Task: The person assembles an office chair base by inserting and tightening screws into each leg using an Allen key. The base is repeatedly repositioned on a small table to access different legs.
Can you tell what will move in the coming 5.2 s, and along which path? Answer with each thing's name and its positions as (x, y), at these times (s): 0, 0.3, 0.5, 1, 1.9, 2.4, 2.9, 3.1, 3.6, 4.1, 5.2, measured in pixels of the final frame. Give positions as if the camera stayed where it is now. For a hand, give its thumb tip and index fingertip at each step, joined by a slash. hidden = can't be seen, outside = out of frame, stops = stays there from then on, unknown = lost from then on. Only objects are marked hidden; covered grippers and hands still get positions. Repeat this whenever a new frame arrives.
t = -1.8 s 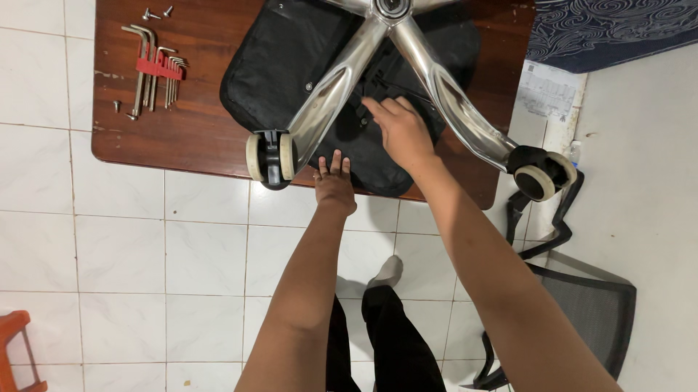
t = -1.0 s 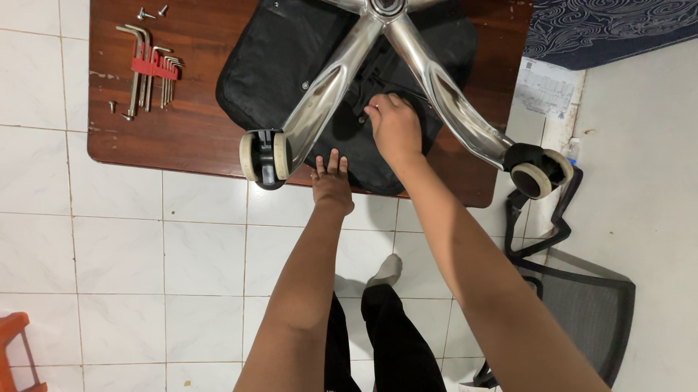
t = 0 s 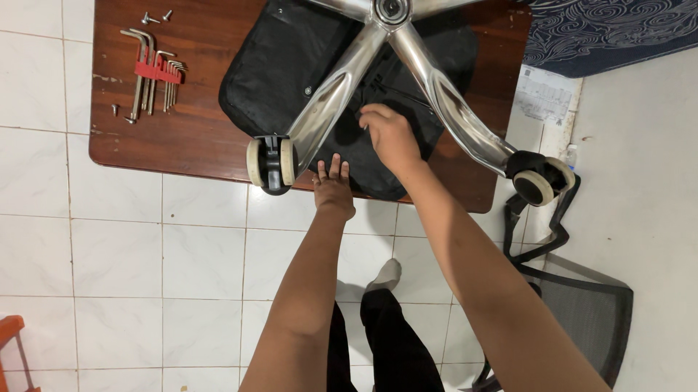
long silver Allen key: (364, 120) (367, 122) (369, 119) (374, 112) (366, 124) (372, 117) (372, 117) (372, 117) (365, 124) (371, 118) (374, 106)
right hand: (368, 121)/(363, 120) (368, 124)/(367, 122) (376, 122)/(370, 115) (372, 124)/(372, 119) (367, 127)/(367, 122) (375, 118)/(375, 115) (378, 113)/(374, 109) (372, 119)/(378, 118) (369, 133)/(369, 130) (380, 119)/(376, 116) (371, 115)/(374, 98)

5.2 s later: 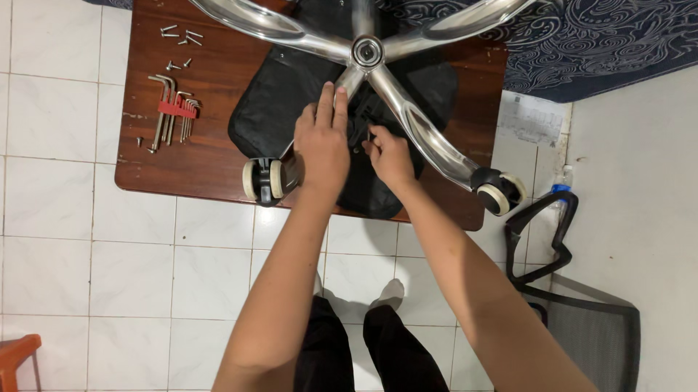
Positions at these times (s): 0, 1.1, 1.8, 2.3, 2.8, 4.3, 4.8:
long silver Allen key: (369, 135) (369, 146) (368, 150) (374, 150) (400, 149) hidden outside
small silver screw: (364, 144) (358, 152) (365, 153) (367, 153) (358, 140) hidden outside
left hand: (339, 127)/(337, 85) (334, 193)/(332, 168) (355, 206)/(349, 180) (366, 159)/(365, 145) (357, 139)/(356, 135) unknown
right hand: (366, 143)/(368, 129) (376, 148)/(375, 144) (376, 151)/(369, 149) (384, 151)/(378, 145) (402, 154)/(401, 147) unknown

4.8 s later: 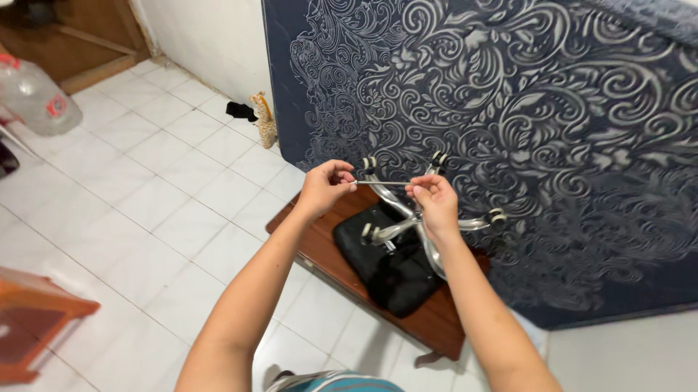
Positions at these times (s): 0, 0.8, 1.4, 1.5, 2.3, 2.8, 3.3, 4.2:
black chair seat with chrome wheeled base: (409, 237) (409, 237) (409, 237) (409, 237) (409, 237) (409, 237) (409, 237) (400, 203)
long silver Allen key: (383, 183) (294, 160) (284, 199) (295, 211) (317, 198) (379, 219) (484, 314) (462, 237)
small silver screw: (354, 182) (251, 138) (269, 169) (271, 168) hidden hidden hidden hidden
left hand: (354, 185)/(353, 170) (256, 153)/(257, 149) (269, 186)/(267, 182) (271, 185)/(270, 182) (278, 183)/(278, 178) (289, 148)/(290, 146) (308, 181)/(309, 177) (360, 216)/(357, 191)
right hand: (415, 188)/(419, 179) (305, 163)/(308, 159) (296, 207)/(296, 205) (297, 213)/(298, 211) (299, 199)/(302, 197) (351, 224)/(359, 220) (448, 310)/(458, 317) (436, 256)/(455, 253)

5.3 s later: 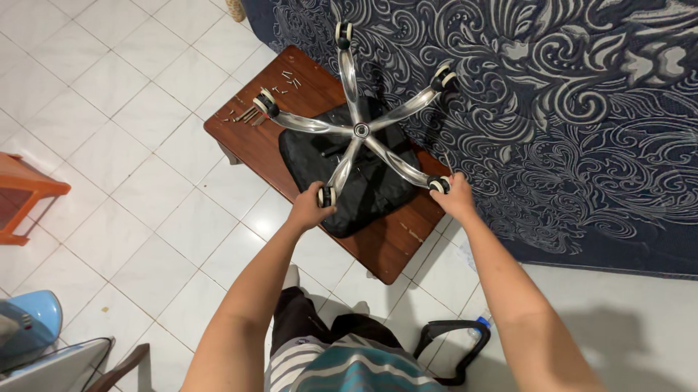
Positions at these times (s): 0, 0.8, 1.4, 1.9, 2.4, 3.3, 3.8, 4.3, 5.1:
black chair seat with chrome wheeled base: (356, 146) (372, 147) (367, 155) (368, 150) (375, 163) (373, 155) stops
long silver Allen key: (448, 163) (397, 251) hidden hidden hidden (439, 244) (391, 232) (363, 242) (345, 192)
left hand: (336, 210)/(323, 184) (278, 178)/(273, 167) (304, 142)/(297, 124) (288, 169)/(284, 144) (297, 216)/(300, 199) (322, 208)/(328, 189) (303, 154)/(311, 141) (308, 192)/(310, 176) (315, 223)/(326, 202)
right hand: (432, 191)/(451, 178) (365, 248)/(385, 255) (335, 227)/(353, 233) (355, 226)/(373, 226) (387, 238)/(400, 243) (401, 229)/(425, 226) (357, 218)/(376, 217) (360, 247)/(354, 251) (347, 197)/(347, 197)

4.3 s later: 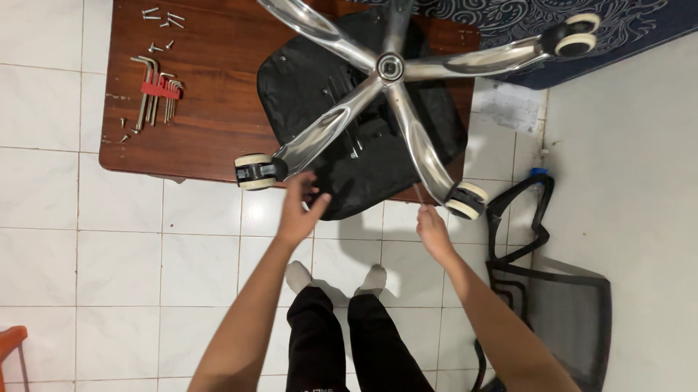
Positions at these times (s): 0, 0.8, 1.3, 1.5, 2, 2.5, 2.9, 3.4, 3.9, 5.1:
long silver Allen key: (419, 196) (365, 158) (362, 151) (361, 148) (361, 151) (362, 155) (368, 154) (359, 149) stops
left hand: (327, 197)/(312, 174) (350, 212)/(344, 179) stops
right hand: (421, 205)/(417, 212) (372, 164)/(372, 163) (358, 151)/(358, 153) (371, 152)/(368, 150) (360, 154)/(363, 153) (370, 145)/(368, 152) (371, 143)/(359, 161) (374, 156)/(367, 148) (364, 151)/(365, 148) (360, 157)/(362, 155)

